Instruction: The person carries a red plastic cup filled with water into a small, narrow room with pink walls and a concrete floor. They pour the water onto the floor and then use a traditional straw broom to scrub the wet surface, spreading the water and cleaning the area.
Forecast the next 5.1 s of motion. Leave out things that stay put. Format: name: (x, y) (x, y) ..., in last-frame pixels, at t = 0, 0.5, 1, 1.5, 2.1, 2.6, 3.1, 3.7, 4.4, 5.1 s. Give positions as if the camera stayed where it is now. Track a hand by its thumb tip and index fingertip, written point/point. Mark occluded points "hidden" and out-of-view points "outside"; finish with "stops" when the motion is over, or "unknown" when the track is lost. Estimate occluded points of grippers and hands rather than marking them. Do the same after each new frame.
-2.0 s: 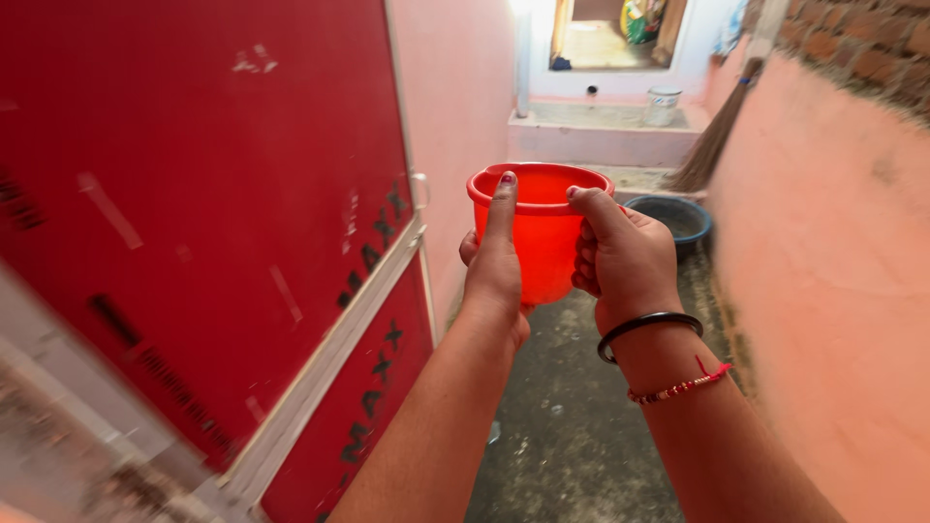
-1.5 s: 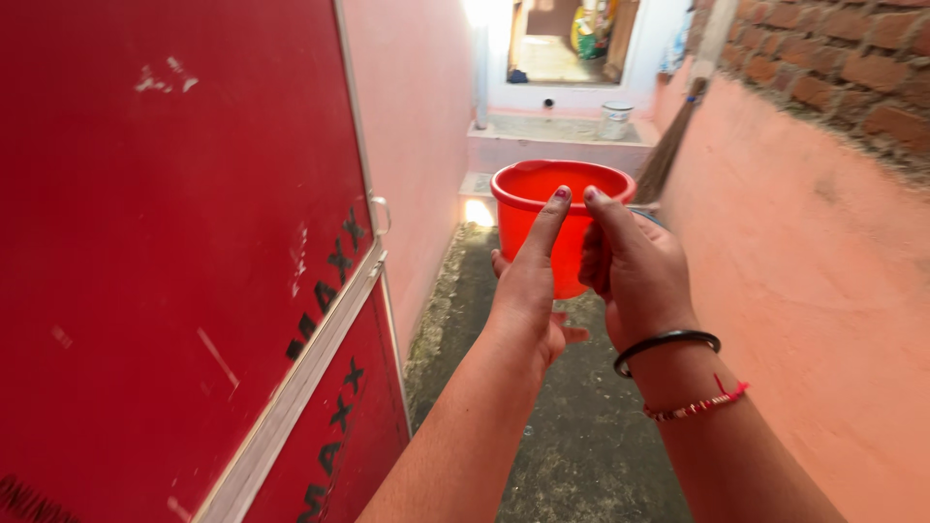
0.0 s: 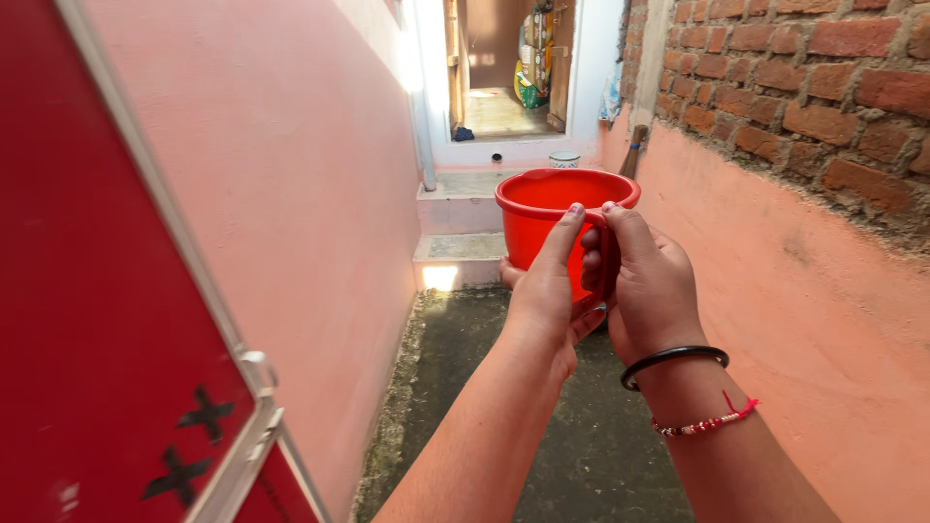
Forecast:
red plastic cup: (564, 232) (627, 223) (594, 193) (509, 184) (501, 204) (539, 189) (559, 176) (526, 148) (480, 141) (495, 134)
left hand: (576, 211)/(504, 253) (601, 193)/(609, 228) (573, 168)/(600, 199) (492, 166)/(519, 191) (488, 195)/(509, 216) (524, 176)/(538, 199) (546, 163)/(564, 184) (514, 137)/(533, 154) (471, 133)/(487, 149) (486, 128)/(498, 143)
right hand: (617, 208)/(596, 228) (679, 204)/(658, 220) (636, 178)/(623, 201) (539, 172)/(530, 191) (525, 204)/(513, 213) (555, 185)/(545, 196) (577, 170)/(567, 182) (543, 142)/(536, 154) (497, 137)/(490, 147) (509, 130)/(502, 139)

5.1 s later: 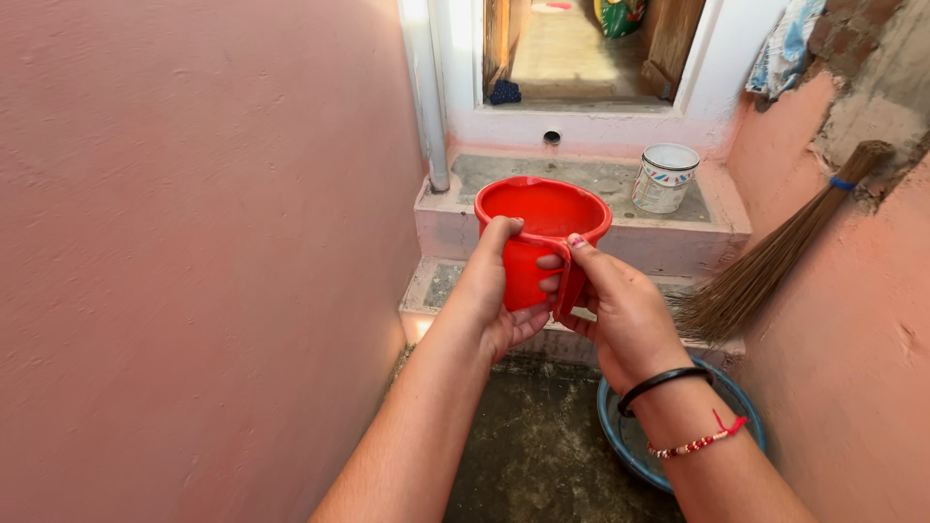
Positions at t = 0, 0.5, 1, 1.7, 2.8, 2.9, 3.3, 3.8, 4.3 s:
red plastic cup: (539, 243) (606, 186) (588, 154) (457, 111) (553, 82) (562, 79) (575, 73) (562, 89) (552, 106)
left hand: (512, 223)/(544, 254) (577, 167)/(598, 203) (563, 141)/(586, 176) (446, 110)/(467, 135) (537, 82)/(548, 108) (544, 78)/(552, 104) (557, 71)/(555, 97) (544, 87)/(555, 79) (549, 109)/(555, 107)
right hand: (584, 246)/(557, 264) (647, 192)/(618, 211) (622, 163)/(600, 176) (481, 119)/(468, 131) (567, 85)/(556, 94) (572, 84)/(563, 92) (585, 76)/(576, 87) (574, 90)/(566, 97) (573, 105)/(569, 113)

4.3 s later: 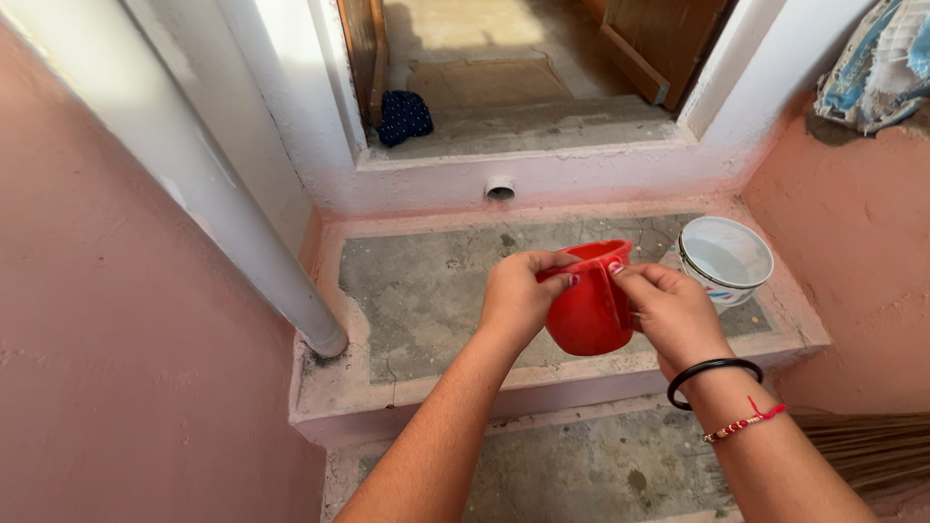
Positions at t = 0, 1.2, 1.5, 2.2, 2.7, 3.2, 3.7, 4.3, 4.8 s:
red plastic cup: (590, 299) (599, 321) (591, 336) (586, 352) (586, 353) (597, 339) (582, 333) stops
left hand: (568, 281)/(574, 266) (576, 307)/(543, 313) (573, 326)/(553, 337) (571, 343)/(554, 357) (571, 345)/(556, 350) (593, 318)/(570, 312) (655, 263)/(644, 260) (799, 215)/(805, 231) outside
right hand: (622, 270)/(609, 280) (635, 293)/(632, 301) (618, 304)/(621, 315) (604, 325)/(616, 328) (604, 330)/(615, 332) (618, 308)/(637, 317) (657, 268)/(661, 274) (807, 226)/(800, 230) outside

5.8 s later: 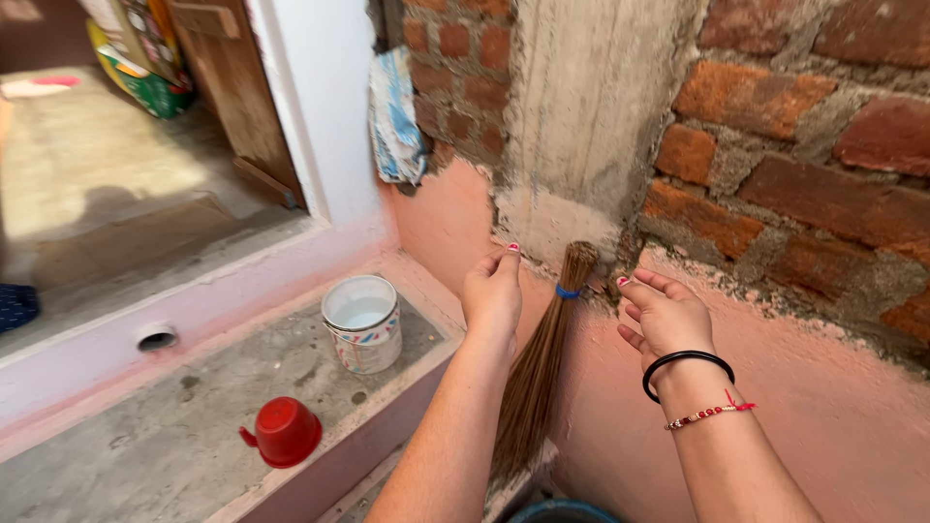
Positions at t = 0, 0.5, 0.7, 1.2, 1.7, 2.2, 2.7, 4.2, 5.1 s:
straw broom: (538, 370) (538, 370) (538, 370) (550, 355) (555, 353) (553, 353) (540, 357) outside outside
left hand: (512, 248)/(517, 253) (521, 266)/(522, 267) (532, 271)/(529, 267) (564, 285)/(555, 271) (584, 291)/(571, 265) (584, 292)/(562, 265) (572, 304)/(550, 275) outside unknown
right hand: (622, 283)/(633, 273) (584, 292)/(606, 284) (574, 289)/(601, 280) (585, 286)/(623, 274) (586, 287)/(613, 277) (587, 289)/(609, 281) (568, 297)/(590, 284) (897, 458)/outside unknown

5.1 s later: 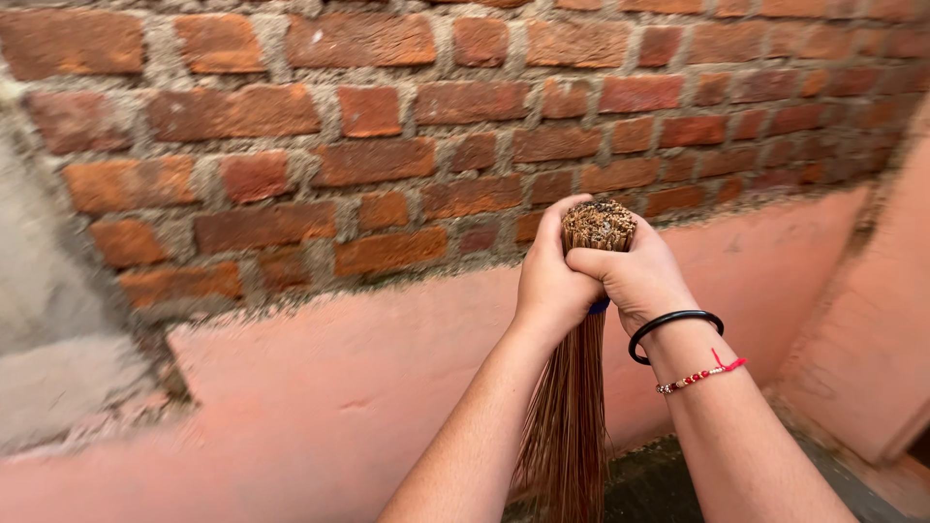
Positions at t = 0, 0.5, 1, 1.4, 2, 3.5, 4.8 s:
straw broom: (574, 363) (590, 347) (645, 358) (750, 361) outside (874, 291) outside
left hand: (612, 265)/(582, 200) (657, 261)/(642, 193) (723, 275)/(709, 196) (836, 266)/(822, 190) outside outside outside
right hand: (571, 257)/(581, 218) (611, 242)/(629, 203) (670, 250)/(688, 210) (780, 250)/(798, 207) outside (913, 212)/outside outside

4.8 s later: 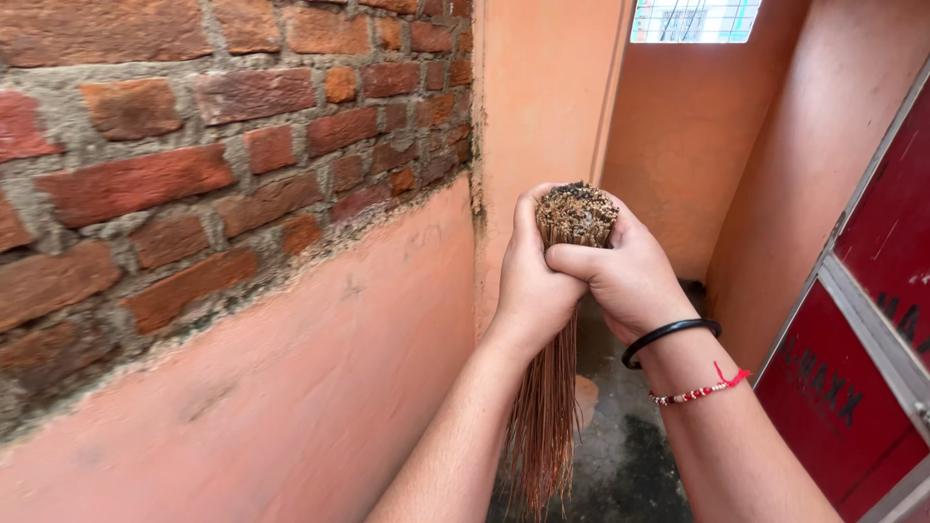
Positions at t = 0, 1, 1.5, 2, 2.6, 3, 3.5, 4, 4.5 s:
straw broom: (552, 349) (593, 305) (533, 238) (549, 240) (642, 234) (683, 241) (687, 237) (656, 208) (643, 208)
left hand: (599, 250)/(562, 188) (625, 230)/(603, 180) (568, 181)/(555, 138) (580, 191)/(572, 151) (668, 190)/(662, 151) (707, 198)/(695, 165) (712, 197)/(704, 165) (684, 173)/(677, 144) (669, 183)/(666, 154)
right hand: (553, 254)/(558, 200) (594, 228)/(600, 187) (543, 180)/(557, 149) (559, 188)/(571, 161) (650, 186)/(659, 161) (688, 194)/(692, 171) (696, 193)/(702, 169) (666, 170)/(678, 151) (653, 179)/(669, 163)

